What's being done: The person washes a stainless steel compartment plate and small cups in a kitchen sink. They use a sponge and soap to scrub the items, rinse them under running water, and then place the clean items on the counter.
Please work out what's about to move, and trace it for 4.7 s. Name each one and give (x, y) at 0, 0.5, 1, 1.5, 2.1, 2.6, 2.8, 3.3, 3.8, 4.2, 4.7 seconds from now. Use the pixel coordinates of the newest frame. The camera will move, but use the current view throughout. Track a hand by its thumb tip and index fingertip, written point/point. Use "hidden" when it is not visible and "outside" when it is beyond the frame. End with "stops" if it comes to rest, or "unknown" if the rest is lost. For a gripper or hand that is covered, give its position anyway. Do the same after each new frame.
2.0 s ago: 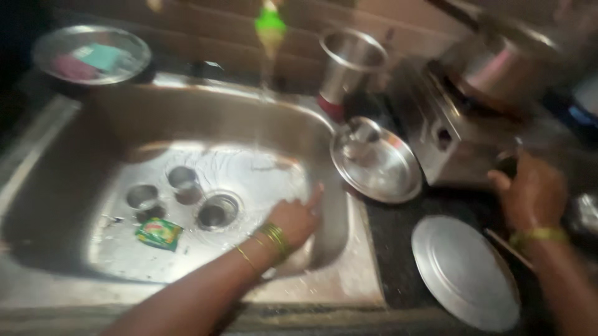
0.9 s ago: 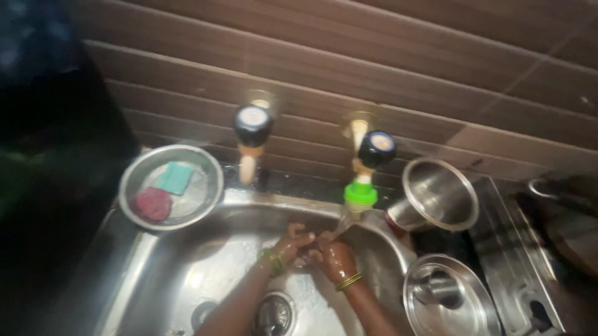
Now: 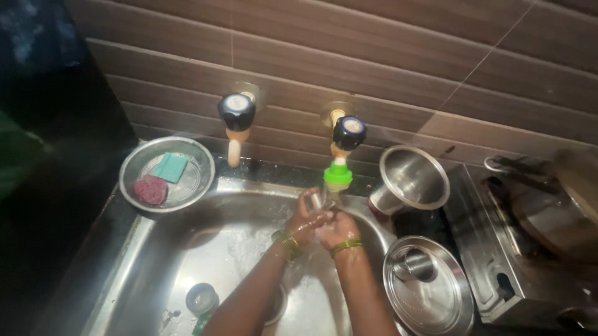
small steel cup: (322, 202) (316, 241) (315, 222) (419, 288) (441, 316) stops
small steel cup: (202, 300) (202, 300) (210, 280) (326, 226) (314, 212) (298, 214) (298, 227) (309, 226) (393, 306) (419, 307) (419, 307)
small steel cup: (260, 307) (260, 307) (260, 307) (260, 307) (260, 307) (260, 307) (260, 307) (259, 312) (304, 263) (314, 231) (307, 211)
left hand: (327, 216)/(315, 196) (272, 256)/(266, 242) (240, 296)/(233, 287) (320, 205)/(324, 206) (314, 200)/(320, 206) (306, 211)/(305, 204) (286, 223)/(284, 219) (264, 329)/(263, 327) (310, 242)/(307, 244) (307, 204)/(316, 212) (316, 210)/(318, 204)
right hand: (326, 207)/(317, 203) (309, 240)/(311, 238) (323, 216)/(318, 216) (409, 295)/(416, 290) (312, 216)/(308, 213) (300, 234)/(301, 233) (308, 224)/(315, 229) (320, 219)/(311, 215) (389, 303)/(392, 302) (354, 237)/(347, 227) (305, 222)/(305, 222)

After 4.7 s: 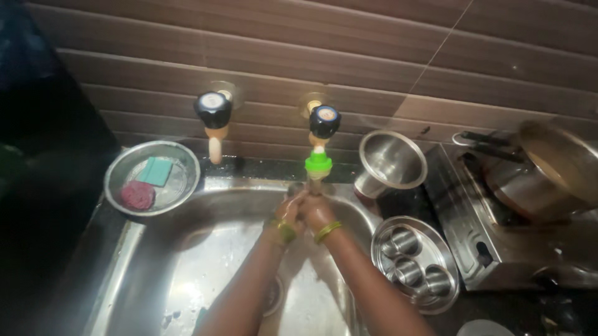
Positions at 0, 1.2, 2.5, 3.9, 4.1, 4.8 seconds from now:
small steel cup: (435, 281) (311, 236) hidden (328, 236) (340, 238) hidden
small steel cup: (406, 273) hidden hidden (303, 263) (310, 262) hidden
small steel cup: (299, 194) (264, 205) (254, 226) (308, 252) (324, 257) hidden
small steel cup: (400, 244) (302, 210) hidden (319, 207) (330, 208) hidden
left hand: (308, 192)/(309, 187) (246, 194)/(265, 196) (285, 214)/(294, 217) (287, 145)/(292, 136) (287, 235)/(288, 224) (338, 254)/(339, 253)
right hand: (299, 206)/(299, 206) (323, 228)/(312, 227) (288, 227)/(280, 226) (328, 217)/(316, 213) (336, 220)/(323, 215) (398, 231)/(388, 222)

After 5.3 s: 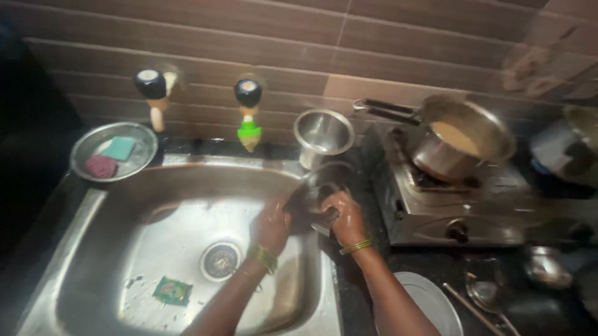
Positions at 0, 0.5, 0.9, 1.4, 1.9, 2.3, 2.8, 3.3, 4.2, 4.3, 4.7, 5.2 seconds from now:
small steel cup: hidden hidden hidden (337, 263) (336, 268) (329, 272) (329, 272) hidden hidden hidden hidden hidden
round steel plate: (320, 196) (300, 208) (346, 265) (346, 276) stops
left hand: (288, 215)/(284, 204) (270, 231)/(267, 221) (315, 271)/(317, 265) (350, 245)/(352, 235) (340, 245)/(342, 230) outside outside outside outside outside outside outside
right hand: (330, 216)/(327, 211) (315, 232)/(305, 228) (356, 272)/(336, 256) (362, 313)/(376, 307) (379, 315)/(388, 300) outside outside outside outside outside outside outside

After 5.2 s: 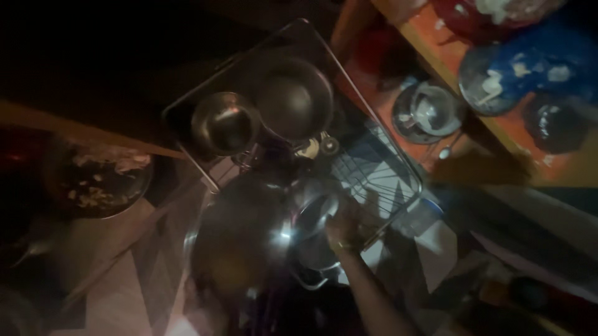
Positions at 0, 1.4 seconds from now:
stack of steel plates: (266, 238) outside
left hand: (209, 275)/(201, 264) (292, 287)/(269, 298)
right hand: (328, 211)/(339, 196) outside

